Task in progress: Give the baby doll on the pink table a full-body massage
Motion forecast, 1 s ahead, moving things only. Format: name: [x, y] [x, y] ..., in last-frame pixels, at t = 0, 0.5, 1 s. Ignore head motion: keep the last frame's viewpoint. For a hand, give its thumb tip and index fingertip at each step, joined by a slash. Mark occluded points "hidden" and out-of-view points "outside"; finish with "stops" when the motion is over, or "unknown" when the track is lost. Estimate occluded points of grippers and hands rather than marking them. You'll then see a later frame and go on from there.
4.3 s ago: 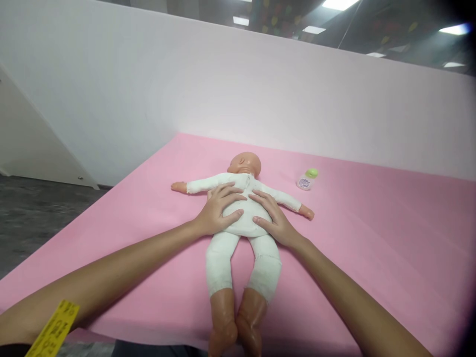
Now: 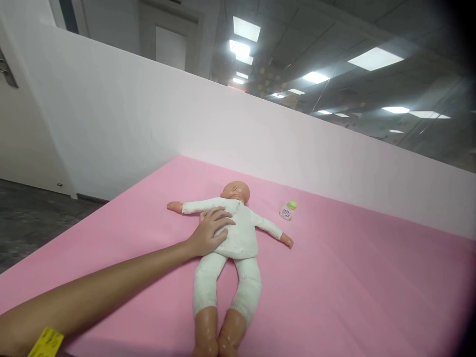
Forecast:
left hand: [226, 230]/[235, 227] [221, 218]/[215, 221] [223, 216]/[210, 226]

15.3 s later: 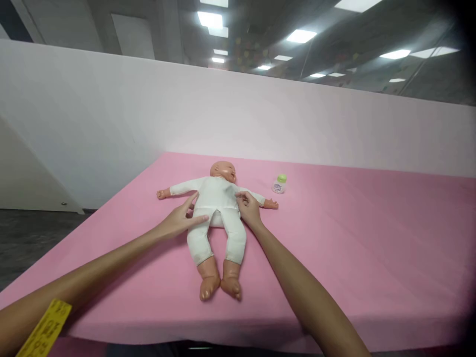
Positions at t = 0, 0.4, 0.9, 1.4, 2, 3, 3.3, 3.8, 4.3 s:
baby doll with white cloth body: [218, 201] [224, 202] [224, 203] [221, 201] [208, 202] stops
left hand: [206, 216]/[201, 192] [204, 232]/[212, 196] [208, 201]/[208, 186] [212, 185]/[211, 185] [216, 189]/[212, 176] [213, 188]/[217, 183] stops
right hand: [239, 199]/[236, 196] [243, 196]/[241, 194] [243, 200]/[239, 198] [242, 196]/[238, 190] [234, 182]/[231, 179] [230, 185]/[233, 172] stops

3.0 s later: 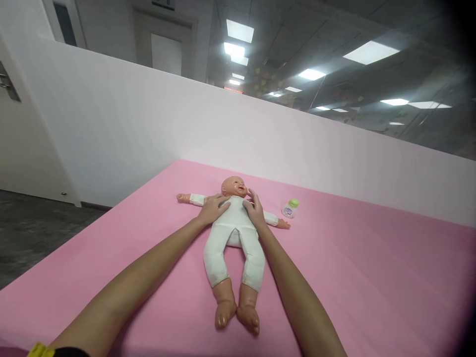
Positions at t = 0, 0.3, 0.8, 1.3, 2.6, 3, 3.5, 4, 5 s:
left hand: [229, 202]/[233, 198] [230, 202]/[232, 197] [230, 201]/[232, 194] [229, 201]/[232, 195] [231, 202]/[233, 199] [229, 201]/[231, 196] [227, 197]/[228, 197] [227, 200]/[230, 196] [222, 191]/[224, 195]
right hand: [245, 201]/[249, 189] [245, 201]/[248, 189] [247, 199]/[248, 188] [244, 200]/[246, 187] [241, 201]/[245, 186] [247, 200]/[250, 190] [262, 199]/[259, 195] [255, 203]/[252, 201] [253, 204]/[257, 212]

